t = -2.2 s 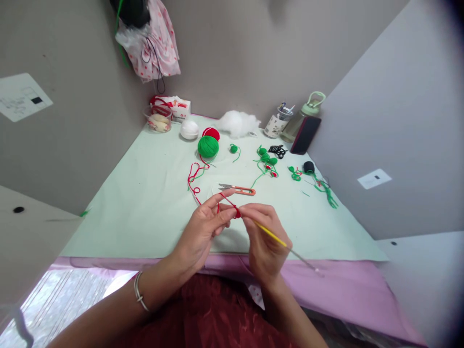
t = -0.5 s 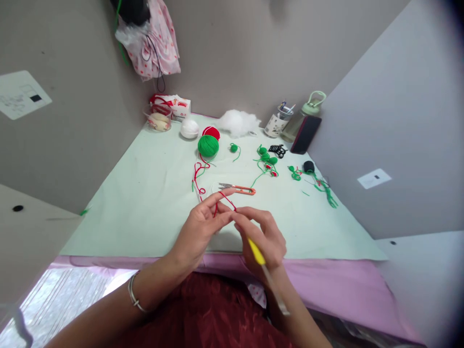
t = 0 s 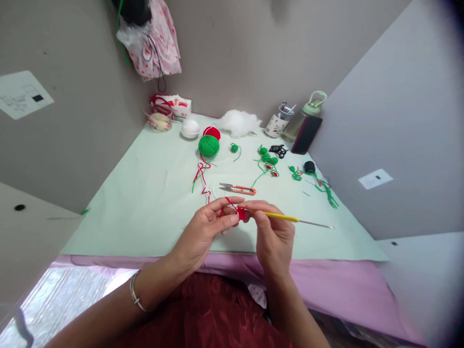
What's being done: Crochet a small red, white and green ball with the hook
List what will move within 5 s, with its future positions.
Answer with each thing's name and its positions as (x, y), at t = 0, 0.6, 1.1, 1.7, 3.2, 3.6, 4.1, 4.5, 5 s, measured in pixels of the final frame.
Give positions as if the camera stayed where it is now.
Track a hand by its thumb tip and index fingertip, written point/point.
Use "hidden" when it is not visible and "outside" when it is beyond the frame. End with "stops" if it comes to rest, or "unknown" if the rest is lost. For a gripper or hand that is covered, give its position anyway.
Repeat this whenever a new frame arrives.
yellow-handled crochet hook: (281, 217) (280, 214) (289, 213) (269, 221) (267, 212) (267, 210) (266, 221) (267, 220) (261, 244)
small red crochet piece: (241, 214) (238, 213) (230, 207) (240, 215) (244, 207) (241, 204) (236, 203) (233, 206) (233, 209)
left hand: (243, 213)/(244, 200) (238, 207)/(237, 195) (236, 205)/(236, 196) (241, 209)/(241, 196) (228, 198)/(232, 187) (232, 194)/(235, 187) (236, 204)/(229, 182) stops
right hand: (254, 207)/(245, 207) (259, 207)/(250, 207) (261, 208)/(251, 206) (239, 212)/(242, 210) (246, 203)/(251, 204) (244, 198)/(248, 199) (237, 203)/(242, 205) (242, 204)/(242, 200) (239, 211)/(234, 204)

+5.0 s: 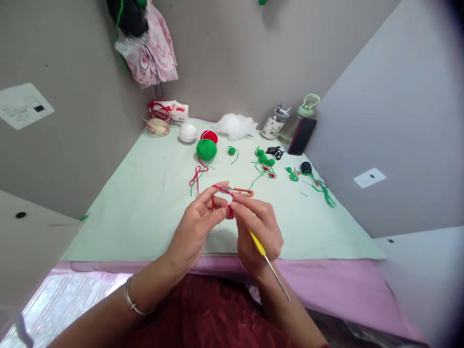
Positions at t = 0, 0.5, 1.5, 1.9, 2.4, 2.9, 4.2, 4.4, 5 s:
yellow-handled crochet hook: (258, 245) (279, 209) (271, 227) (272, 218) (252, 252) (282, 215) (272, 239) (276, 209) (274, 254)
left hand: (232, 206)/(228, 184) (228, 207)/(229, 185) (228, 208)/(230, 192) (233, 212)/(234, 196) (234, 208)/(233, 191) (229, 205)/(232, 192) (239, 214)/(234, 191) (236, 213)/(235, 191) (236, 211)/(232, 190)
right hand: (236, 213)/(231, 207) (256, 206)/(243, 206) (248, 219)/(240, 213) (249, 212)/(239, 213) (237, 222)/(229, 213) (261, 212)/(252, 209) (244, 218)/(239, 210) (259, 207)/(248, 207) (246, 231)/(237, 220)

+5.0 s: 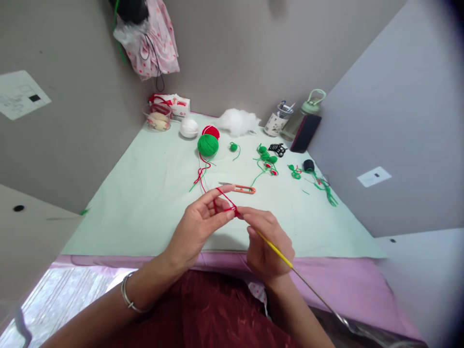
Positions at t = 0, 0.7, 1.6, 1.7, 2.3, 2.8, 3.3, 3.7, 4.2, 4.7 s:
yellow-handled crochet hook: (277, 251) (307, 232) (310, 216) (292, 196) (233, 177) (218, 182) (263, 180) (269, 197) (270, 180) (275, 158)
small red crochet piece: (237, 213) (242, 210) (251, 179) (244, 165) (217, 169) (213, 173) (237, 166) (248, 169) (243, 184) (243, 173)
left hand: (238, 208)/(234, 187) (241, 195)/(237, 180) (253, 167)/(251, 159) (248, 156)/(245, 147) (220, 164)/(220, 162) (218, 165)/(218, 164) (240, 162)/(234, 154) (249, 162)/(245, 155) (243, 183)/(237, 176) (244, 172)/(234, 162)
right hand: (248, 228)/(239, 217) (276, 221)/(263, 216) (273, 193)/(260, 184) (260, 180)/(247, 168) (223, 171)/(215, 166) (216, 186)/(212, 172) (243, 174)/(237, 157) (259, 177)/(245, 169) (251, 179)/(242, 186) (251, 182)/(238, 171)

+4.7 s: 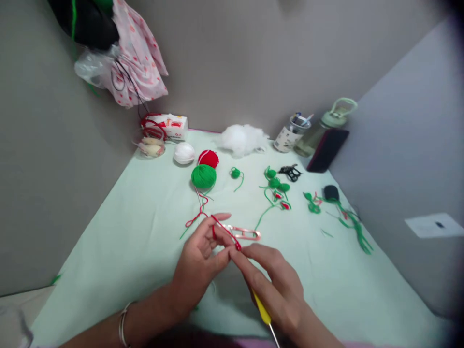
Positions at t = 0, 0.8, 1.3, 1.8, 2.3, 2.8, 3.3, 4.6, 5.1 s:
yellow-handled crochet hook: (283, 230) outside outside (301, 346) outside outside (282, 344) (284, 304) (275, 304)
small red crochet piece: (238, 247) (231, 312) (217, 300) (220, 295) (231, 308) (220, 305) (222, 299) (219, 294) (225, 295)
left hand: (239, 245)/(229, 219) (232, 310)/(232, 257) (219, 300)/(224, 260) (222, 297)/(232, 270) (232, 310)/(234, 257) (224, 296)/(223, 252) (223, 300)/(227, 267) (220, 290)/(224, 260) (226, 302)/(223, 251)
right hand: (248, 266)/(229, 252) (253, 319)/(232, 317) (263, 318)/(248, 322) (263, 307)/(246, 305) (242, 302)/(229, 304) (243, 324)/(226, 312) (251, 312)/(234, 314) (261, 290)/(247, 294) (252, 289)/(239, 285)

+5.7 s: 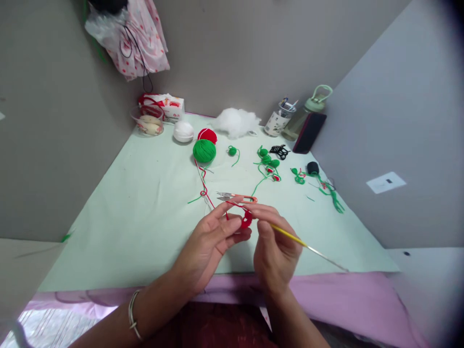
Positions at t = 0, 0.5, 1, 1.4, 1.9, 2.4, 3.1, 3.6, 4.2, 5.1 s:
yellow-handled crochet hook: (286, 233) (285, 225) (293, 249) (300, 234) (250, 263) (282, 230) (296, 228) (291, 229) (291, 231) (285, 222)
small red crochet piece: (246, 219) (246, 219) (237, 225) (235, 221) (232, 217) (237, 221) (229, 214) (228, 216) (230, 218) (232, 221)
left hand: (245, 218)/(246, 200) (248, 220)/(243, 198) (239, 217)/(237, 194) (237, 216)/(241, 201) (238, 215)/(237, 200) (242, 221)/(237, 198) (232, 211)/(231, 204) (233, 213)/(228, 212) (233, 212)/(230, 215) (239, 216)/(235, 209)
right hand: (256, 221)/(249, 216) (260, 215)/(252, 214) (257, 233)/(246, 225) (269, 225)/(257, 222) (239, 230)/(228, 224) (250, 221)/(243, 216) (268, 218)/(258, 218) (264, 220)/(254, 219) (264, 221)/(254, 220) (263, 214)/(254, 214)

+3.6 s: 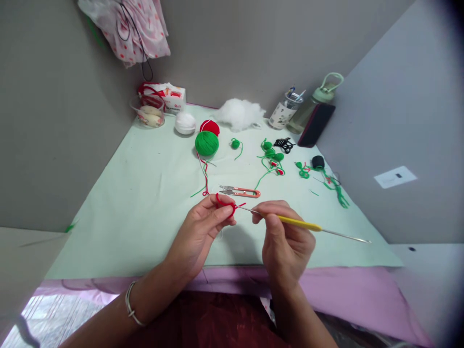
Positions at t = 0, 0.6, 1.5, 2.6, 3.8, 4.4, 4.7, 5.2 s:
yellow-handled crochet hook: (297, 222) (297, 224) (290, 215) (292, 239) (281, 214) (286, 218) (286, 228) (287, 228)
left hand: (236, 205)/(231, 205) (237, 204)/(233, 208) (242, 209)/(239, 202) (238, 209)/(231, 206) (242, 213)/(238, 188) (234, 207)/(229, 188) (235, 208)/(230, 188) (235, 212)/(231, 189)
right hand: (269, 213)/(259, 211) (269, 214)/(258, 213) (267, 206)/(258, 207) (260, 220)/(250, 216) (254, 206)/(245, 204) (262, 211)/(250, 209) (256, 217)/(244, 215) (255, 220)/(243, 220)

